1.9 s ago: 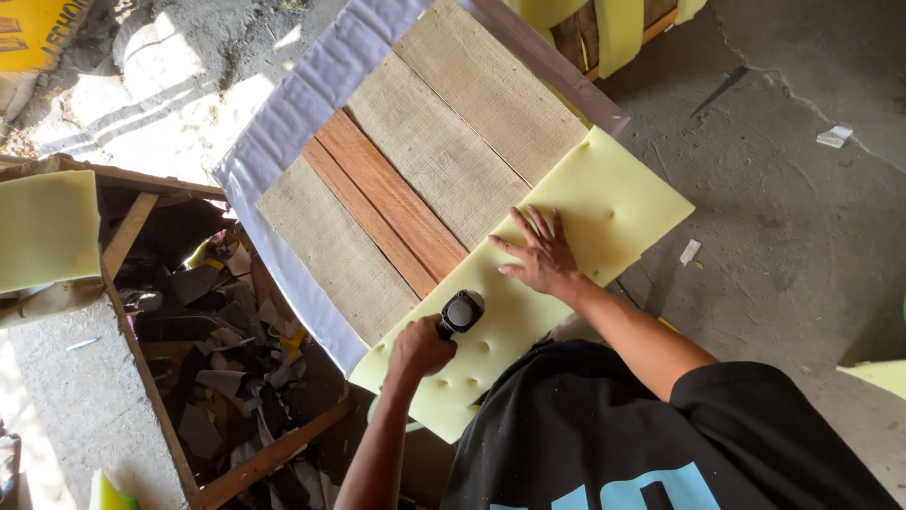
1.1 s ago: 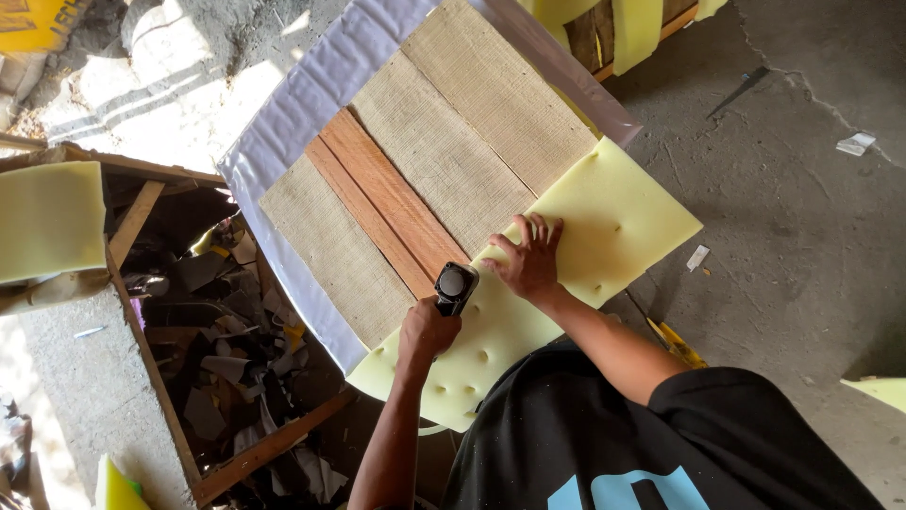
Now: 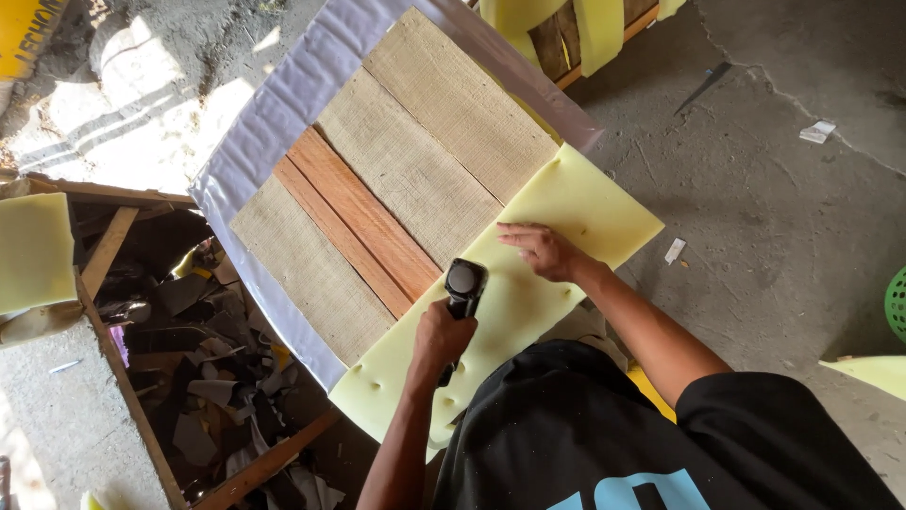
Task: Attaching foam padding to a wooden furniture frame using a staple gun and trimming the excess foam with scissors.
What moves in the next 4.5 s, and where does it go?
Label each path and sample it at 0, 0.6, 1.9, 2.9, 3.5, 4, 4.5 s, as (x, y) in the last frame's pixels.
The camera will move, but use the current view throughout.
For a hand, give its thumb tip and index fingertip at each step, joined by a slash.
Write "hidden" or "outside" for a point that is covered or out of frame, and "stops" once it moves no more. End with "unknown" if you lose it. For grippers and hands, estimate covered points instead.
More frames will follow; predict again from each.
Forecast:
pneumatic staple gun: (463, 288) (511, 292) (461, 349) (569, 196) (582, 275) (570, 281) (433, 424)
long dimpled yellow foam sheet: (498, 295) (498, 295) (492, 311) (478, 309) (484, 307) (500, 313) (500, 313)
left hand: (470, 329)/(470, 325) (509, 331)/(509, 326) (479, 388)/(476, 390) (560, 236)/(557, 229) (573, 306)/(566, 293) (566, 312)/(554, 300) (450, 459)/(451, 463)
right hand: (523, 252)/(497, 239) (525, 234)/(504, 223) (589, 190)/(599, 193) (601, 183)/(589, 202) (603, 254)/(608, 241) (639, 211)/(663, 196) (516, 243)/(520, 211)

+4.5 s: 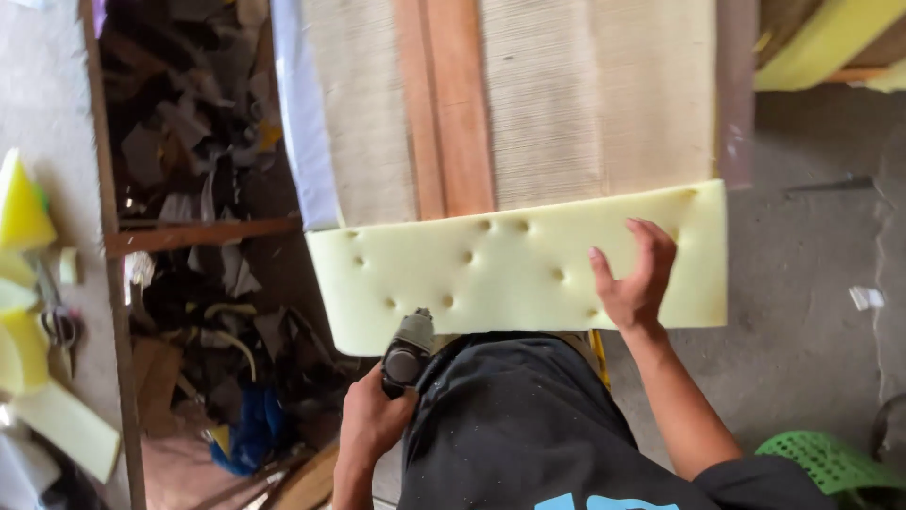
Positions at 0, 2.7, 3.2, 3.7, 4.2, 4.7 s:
pneumatic staple gun: (406, 354) hidden hidden hidden hidden (85, 402)
large scissors: (57, 317) hidden hidden hidden hidden (125, 386)
right hand: (597, 251)/(629, 227) (239, 328)/(246, 321) (209, 329)/(221, 314) (242, 346)/(258, 338) (297, 358)/(313, 336) (310, 386)/(304, 353)

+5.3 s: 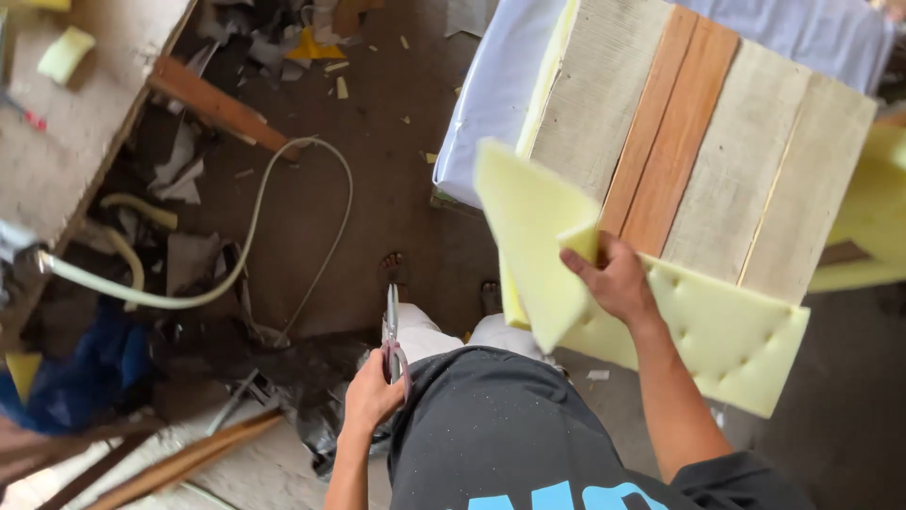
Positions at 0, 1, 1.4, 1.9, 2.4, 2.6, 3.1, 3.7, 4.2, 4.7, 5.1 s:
large scissors: (394, 344) (569, 377) (571, 364) (555, 353) (540, 341) (539, 342) (522, 321) (513, 304) (503, 261) (497, 245) (476, 251)
yellow foam offcut with curved edge: hidden hidden hidden hidden hidden hidden hidden (472, 274) (475, 251) (455, 248) (482, 163)
long dimpled yellow foam sheet: (644, 305) (673, 328) stops
left hand: (407, 362)/(395, 369) (594, 398)/(564, 372) (593, 378)/(569, 364) (586, 369)/(560, 353) (568, 362)/(544, 348) (569, 360)/(543, 344) (539, 339)/(510, 318) (535, 328)/(515, 305) (491, 310)/(477, 289) (501, 282)/(492, 264) (482, 284)/(476, 268)
right hand: (573, 259)/(583, 248) (538, 301)/(525, 270) (529, 303)/(513, 289) (529, 301)/(514, 280) (527, 301)/(518, 269) (527, 300)/(518, 267) (525, 298)/(517, 265) (526, 295)/(516, 263) (489, 318)/(453, 290) (469, 287)/(442, 286) (567, 205)/(567, 173)

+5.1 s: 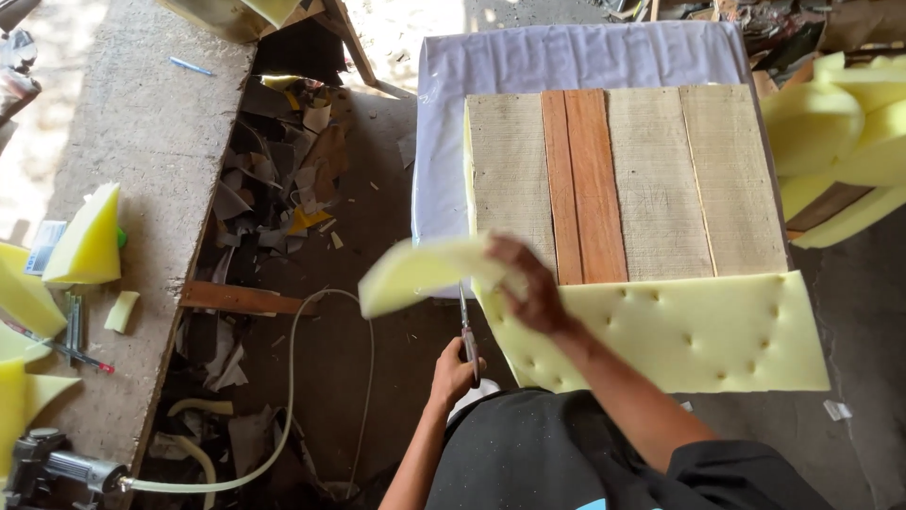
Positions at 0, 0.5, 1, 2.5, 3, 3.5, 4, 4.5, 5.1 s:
large scissors: (469, 340) (433, 364) (437, 332) (469, 278) (471, 292) (471, 304) (472, 310) (481, 325) (478, 338)
yellow foam offcut with curved edge: (432, 272) (557, 183) (548, 185) stops
thin yellow foam scrap: hidden hidden hidden hidden hidden hidden hidden (526, 382) (487, 405)
left hand: (483, 367)/(475, 354) (449, 398)/(441, 387) (422, 354)/(434, 335) (445, 258)/(459, 274) (445, 274)/(460, 290) (444, 290)/(464, 304) (442, 294)/(458, 305) (452, 313)/(466, 323) (452, 325)/(467, 338)
right hand: (499, 282)/(484, 260) (560, 272)/(554, 238) (613, 311)/(622, 300) (501, 342)/(494, 350) (498, 344)/(493, 347) (498, 344)/(494, 348) (497, 347)/(494, 352) (491, 347)/(491, 349) (488, 409)/(494, 412)

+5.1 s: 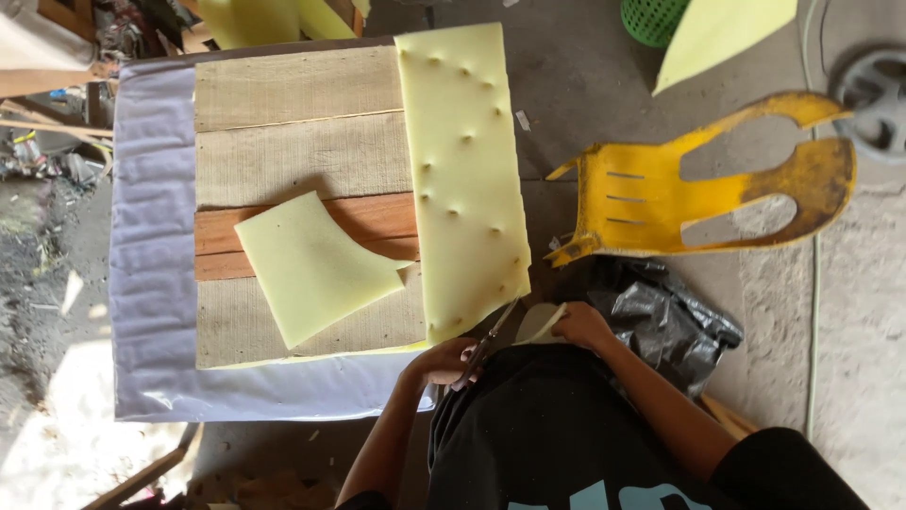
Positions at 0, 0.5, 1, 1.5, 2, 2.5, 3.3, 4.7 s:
large scissors: (484, 346) (511, 324) (520, 317) (528, 306) (535, 308) (544, 292) (550, 264) (530, 214)
left hand: (473, 377)/(484, 356) (521, 351)/(519, 333) (539, 342)/(532, 321) (549, 326)/(540, 310) (557, 326)/(547, 306) (568, 303)/(553, 289) (583, 268)/(559, 263) (567, 202)/(553, 209)
right hand: (551, 324)/(552, 316) (530, 262)/(532, 261) (528, 261)/(528, 263) (533, 260)/(530, 263) (524, 218)/(525, 220) (516, 219)/(513, 215) (509, 208)/(510, 210) (503, 186)/(512, 196)

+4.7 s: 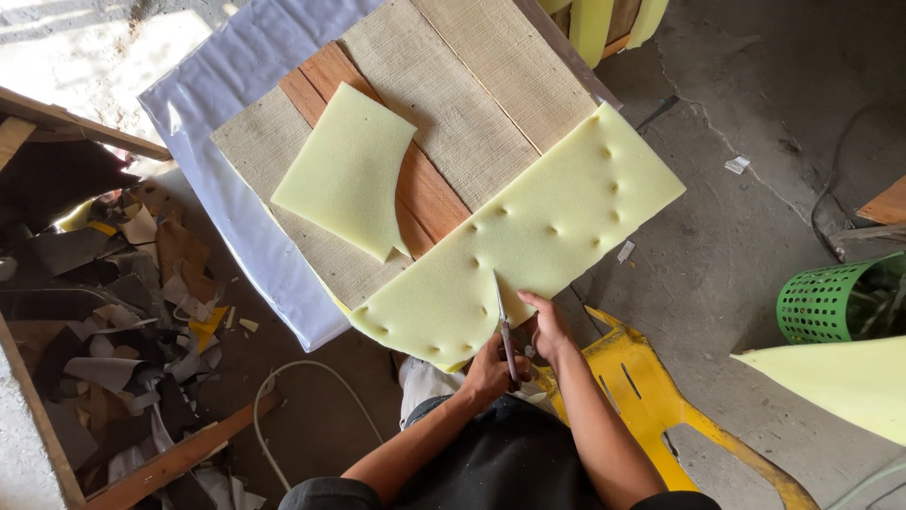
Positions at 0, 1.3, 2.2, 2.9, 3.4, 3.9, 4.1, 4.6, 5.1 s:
large scissors: (505, 334) (498, 293) (472, 276) (446, 247) (434, 219) (441, 209) (460, 210) (474, 218) (489, 225)
long dimpled yellow foam sheet: (517, 238) (517, 238) (512, 256) (501, 271) (489, 272) (478, 274) (477, 274) (475, 267) (480, 263)
left hand: (535, 364)/(525, 353) (526, 322)/(514, 314) (485, 305)/(482, 300) (429, 270)/(435, 270) (412, 235)/(419, 235) (411, 210)/(422, 211) (429, 215)/(441, 217) (441, 219)/(452, 218) (458, 230)/(469, 229)
right hand: (528, 287)/(530, 297) (540, 257)/(543, 274) (524, 235)/(526, 234) (524, 235)/(524, 236) (521, 232)/(522, 247) (521, 252)/(516, 262) (523, 262)/(516, 268) (530, 271)/(517, 275) (548, 264)/(529, 267)

